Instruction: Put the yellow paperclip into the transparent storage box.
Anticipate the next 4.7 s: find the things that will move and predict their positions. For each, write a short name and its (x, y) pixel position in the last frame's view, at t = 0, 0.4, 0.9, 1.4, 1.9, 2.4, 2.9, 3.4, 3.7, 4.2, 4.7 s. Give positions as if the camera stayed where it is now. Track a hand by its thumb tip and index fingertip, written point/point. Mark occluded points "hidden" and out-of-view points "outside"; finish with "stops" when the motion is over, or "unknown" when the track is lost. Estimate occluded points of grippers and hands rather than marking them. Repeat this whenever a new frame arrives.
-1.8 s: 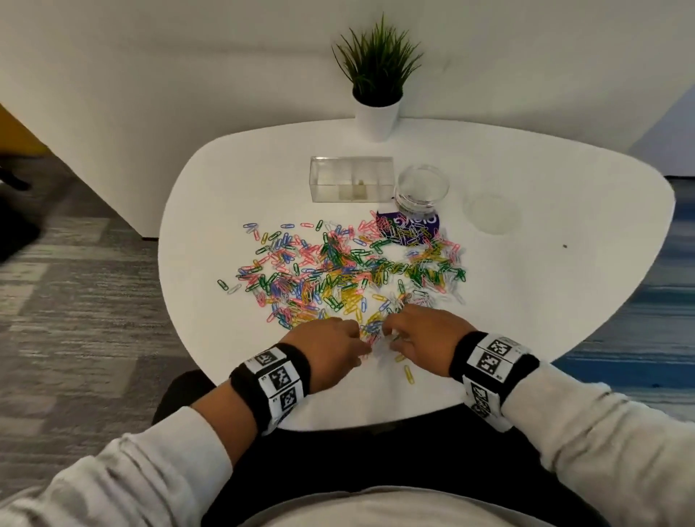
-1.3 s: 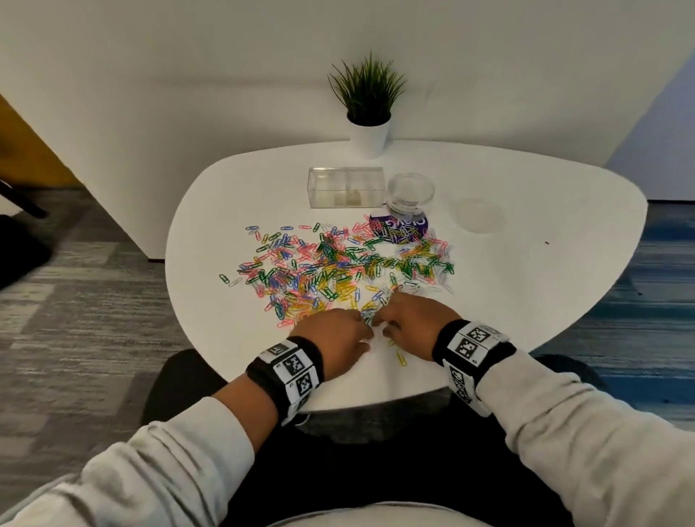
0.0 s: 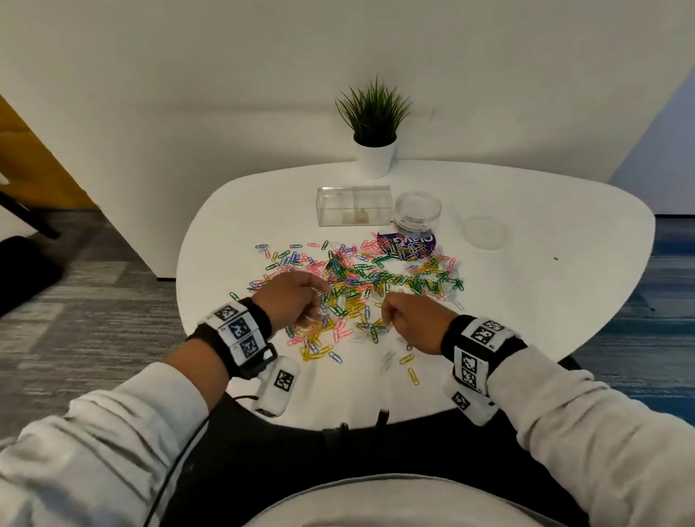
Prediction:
white paperclip: hidden hidden hidden (339, 237) (343, 193) (363, 185) (364, 181) hidden hidden hidden hidden
white paperclip: hidden hidden hidden (467, 231) (502, 103) (382, 174) hidden hidden hidden hidden hidden
left hand: (303, 298)/(324, 294) (355, 339)/(358, 331) (358, 335)/(349, 331) (334, 240)/(336, 242) (336, 189)/(346, 195) (362, 179)/(366, 186) (357, 184)/(367, 184) (345, 246)/(348, 247) (353, 251)/(358, 249) (361, 252)/(364, 249) (360, 250)/(362, 253)
right hand: (398, 319)/(389, 325) (384, 361)/(383, 349) (388, 361)/(395, 356) (469, 234)/(475, 236) (507, 106)/(513, 101) (387, 176)/(378, 181) (397, 178)/(385, 183) (400, 253)/(404, 250) (414, 256)/(404, 256) (412, 235)/(408, 243) (392, 248)/(390, 243)

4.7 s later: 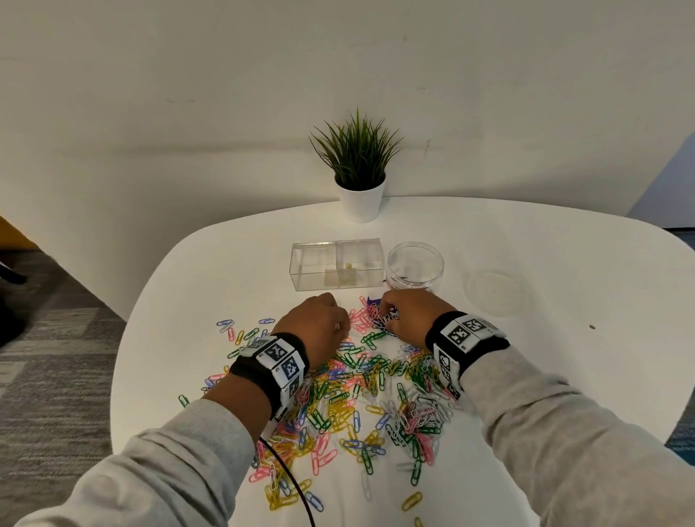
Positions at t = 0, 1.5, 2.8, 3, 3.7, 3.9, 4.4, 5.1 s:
small bunch of white paperclips: (389, 314) (441, 296) (408, 258) (371, 247) hidden hidden hidden hidden
left hand: (346, 327)/(349, 328) (343, 304)/(339, 308) (347, 328)/(345, 331) (342, 282)/(337, 285) (382, 275)/(388, 276) (398, 305)/(400, 307) (397, 306)/(394, 310) (394, 301)/(394, 305)
right hand: (386, 322)/(383, 314) (431, 282)/(428, 281) (385, 276)/(394, 271) (372, 251)/(368, 248) (449, 303)/(437, 306) (445, 309)/(437, 306) (453, 314)/(447, 312) (453, 302)/(453, 302)

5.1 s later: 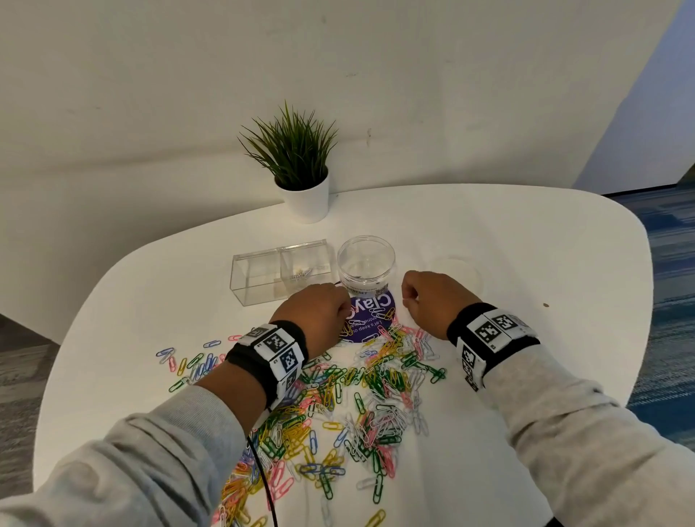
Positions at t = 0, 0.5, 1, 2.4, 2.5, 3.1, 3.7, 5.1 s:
left hand: (345, 305)/(346, 309) (359, 322)/(359, 324) (314, 277)/(315, 281) (376, 342)/(390, 327) (392, 349)/(408, 331) (404, 350)/(402, 339) (367, 341)/(383, 334) (350, 305)/(372, 308)
right hand: (407, 298)/(407, 298) (376, 311)/(378, 310) (346, 291)/(351, 293) (438, 327)/(426, 327) (442, 330)/(431, 325) (434, 341)/(431, 342) (440, 322)/(444, 333) (413, 322)/(408, 324)

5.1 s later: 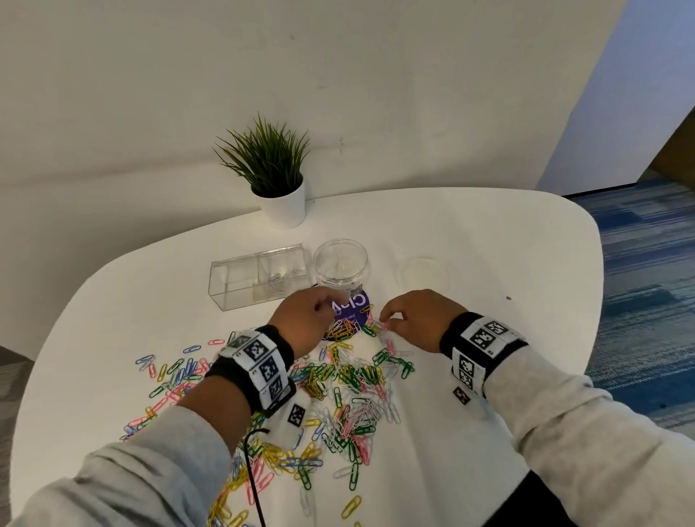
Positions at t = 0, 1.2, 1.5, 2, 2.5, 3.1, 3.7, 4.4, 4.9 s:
small bunch of white paperclips: hidden (381, 279) (314, 256) (277, 253) (284, 288) stops
left hand: (325, 305)/(346, 307) (258, 262)/(245, 235) (259, 284)/(234, 257) (262, 301)/(239, 260) (269, 314)/(240, 262) (348, 343)/(360, 336) (338, 341)/(343, 337) (329, 317)/(335, 317) (326, 328)/(339, 325)
right hand: (385, 319)/(381, 321) (368, 291)/(371, 293) (305, 250)/(294, 253) (261, 240)/(260, 258) (311, 251)/(297, 254) (394, 322)/(389, 324) (373, 335)/(389, 331) (420, 293)/(410, 288) (404, 340)/(407, 338)

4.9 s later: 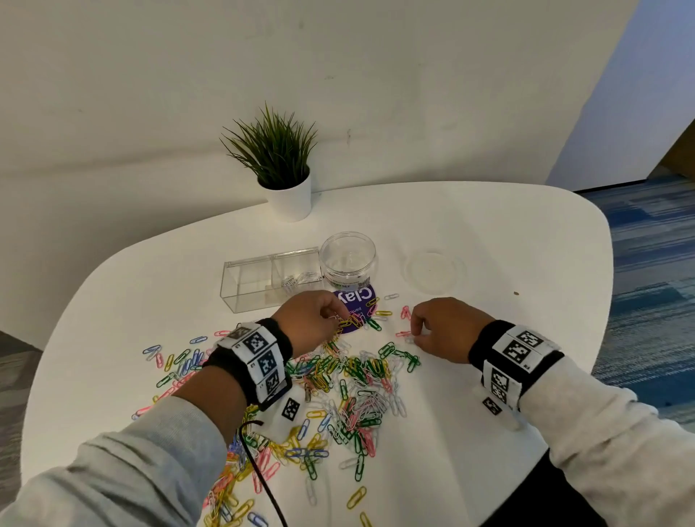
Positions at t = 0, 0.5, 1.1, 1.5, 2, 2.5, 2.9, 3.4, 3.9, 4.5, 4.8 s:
left hand: (332, 321)/(345, 318) (346, 337)/(346, 337) (287, 256)/(288, 231) (260, 278)/(260, 253) (310, 303)/(310, 314) (322, 306)/(324, 315) (320, 305)/(319, 308) (333, 314)/(333, 317) (321, 298)/(321, 303) (271, 254)/(275, 252) (271, 276)/(271, 263)
right hand: (410, 334)/(413, 332) (422, 330)/(427, 331) (369, 255)/(350, 255) (301, 239)/(286, 252) (391, 295)/(388, 292) (393, 290)/(382, 289) (351, 329)/(362, 326) (380, 284)/(379, 280) (365, 321)/(359, 311) (328, 266)/(332, 263) (297, 254)/(285, 255)

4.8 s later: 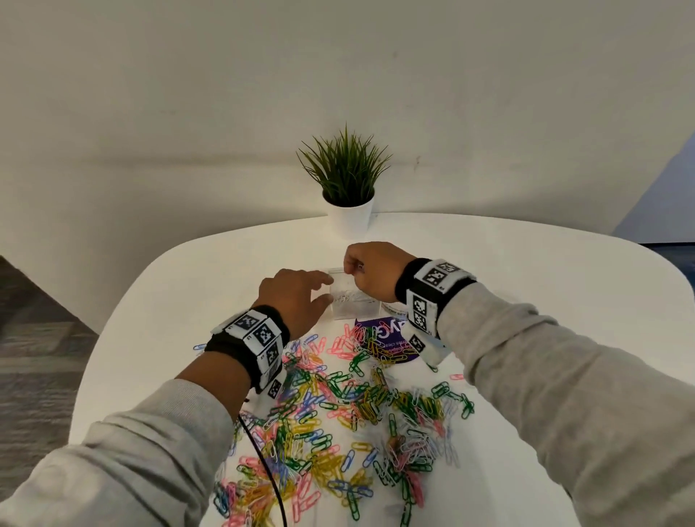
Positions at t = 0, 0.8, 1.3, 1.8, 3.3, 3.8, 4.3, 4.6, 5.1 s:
left hand: (331, 293)/(330, 279) (349, 337)/(349, 339) (339, 332)/(347, 331) (348, 334)/(360, 321) (342, 326)/(349, 328) (346, 330)/(346, 336) (342, 276)/(341, 283) (344, 269)/(348, 276) (407, 385)/(417, 379)
right hand: (360, 275)/(347, 273) (387, 342)/(389, 341) (387, 335)/(380, 331) (394, 337)/(385, 338) (389, 336)/(398, 338) (391, 328)/(385, 323) (378, 261)/(364, 263) (408, 265)/(385, 261) (462, 390)/(465, 389)

